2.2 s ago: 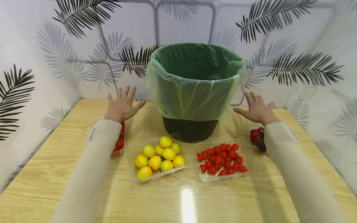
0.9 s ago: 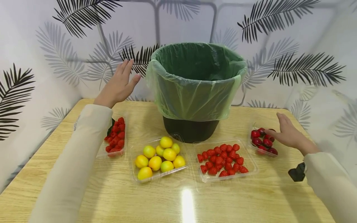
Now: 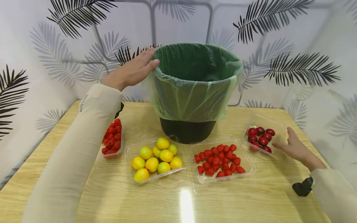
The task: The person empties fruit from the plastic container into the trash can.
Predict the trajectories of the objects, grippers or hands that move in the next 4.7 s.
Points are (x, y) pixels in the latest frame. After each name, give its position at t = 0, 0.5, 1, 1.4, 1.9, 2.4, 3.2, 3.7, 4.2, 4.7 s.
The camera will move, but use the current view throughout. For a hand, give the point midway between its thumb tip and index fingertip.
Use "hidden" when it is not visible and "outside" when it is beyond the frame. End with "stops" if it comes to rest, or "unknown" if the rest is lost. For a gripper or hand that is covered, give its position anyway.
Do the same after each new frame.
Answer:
small clear plastic container: (263, 136) (263, 136) (262, 138) (263, 138) (264, 140) (266, 135) (270, 126) (272, 112) (272, 96) (272, 76)
bunch of dark red cherries: (260, 138) (260, 138) (259, 140) (261, 140) (261, 142) (263, 137) (266, 127) (268, 114) (268, 98) (268, 81)
right hand: (273, 132) (272, 136) (266, 139) stops

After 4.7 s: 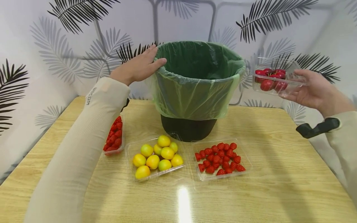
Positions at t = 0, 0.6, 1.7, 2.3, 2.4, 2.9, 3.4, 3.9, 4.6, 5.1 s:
small clear plastic container: (276, 76) (271, 54) (232, 36) (223, 41) (223, 41) (222, 42) (221, 42) (219, 40) (223, 37) (232, 29)
bunch of dark red cherries: (271, 80) (266, 58) (232, 45) (225, 47) (225, 48) (219, 57) (217, 63) (211, 69) hidden hidden
right hand: (284, 72) (280, 53) (241, 42) (236, 43) (235, 43) (233, 44) (230, 43) (228, 42) (233, 36) (245, 28)

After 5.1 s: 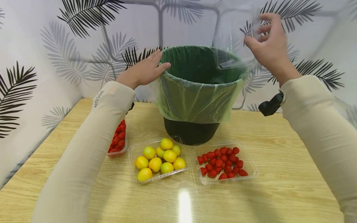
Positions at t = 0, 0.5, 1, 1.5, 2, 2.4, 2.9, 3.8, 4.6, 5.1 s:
small clear plastic container: (235, 35) (261, 33) (291, 41) (295, 61) (292, 81) (284, 98) (276, 117) (269, 129) (266, 134) (266, 134)
right hand: (248, 34) (275, 31) (303, 43) (306, 63) (297, 84) (285, 101) (276, 118) (272, 131) (273, 134) (278, 139)

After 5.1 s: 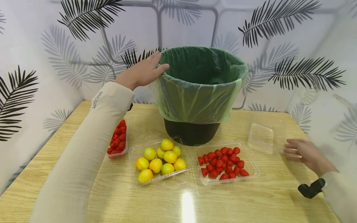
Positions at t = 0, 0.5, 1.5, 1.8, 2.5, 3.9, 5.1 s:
shallow clear plastic tray: (225, 164) (225, 164) (225, 164) (225, 164) (226, 163) (227, 161) (246, 154)
pile of red strawberries: (223, 164) (223, 164) (223, 164) (223, 164) (223, 163) (225, 161) (244, 154)
right hand: (279, 138) (276, 147) (247, 155) (243, 156) (238, 158) (240, 155) (260, 149)

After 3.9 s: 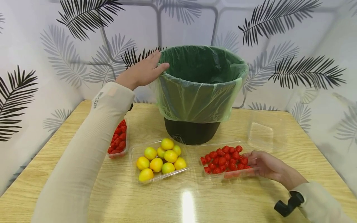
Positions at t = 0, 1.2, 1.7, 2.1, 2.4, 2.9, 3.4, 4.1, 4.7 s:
shallow clear plastic tray: (228, 160) (246, 154) (263, 140) (269, 129) (273, 122) (279, 106) (283, 86) (272, 70) (261, 53)
pile of red strawberries: (225, 160) (245, 154) (261, 141) (268, 130) (272, 124) (279, 108) (283, 88) (272, 72) (261, 56)
right hand: (240, 154) (260, 148) (278, 139) (282, 131) (281, 124) (289, 105) (295, 84) unknown

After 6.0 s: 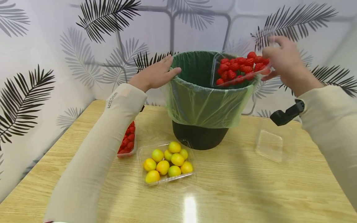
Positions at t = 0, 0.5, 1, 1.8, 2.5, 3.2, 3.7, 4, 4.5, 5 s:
shallow clear plastic tray: (243, 62) (241, 61) (239, 60) (239, 59) (237, 57) (238, 53) (238, 53) (239, 52) (252, 45) (280, 39)
pile of red strawberries: (241, 69) (238, 69) (234, 71) (230, 75) (230, 76) (234, 69) (228, 77) hidden hidden hidden
right hand: (260, 50) (257, 48) (255, 49) (252, 50) (251, 49) (252, 48) (251, 50) (253, 48) (268, 42) (299, 36)

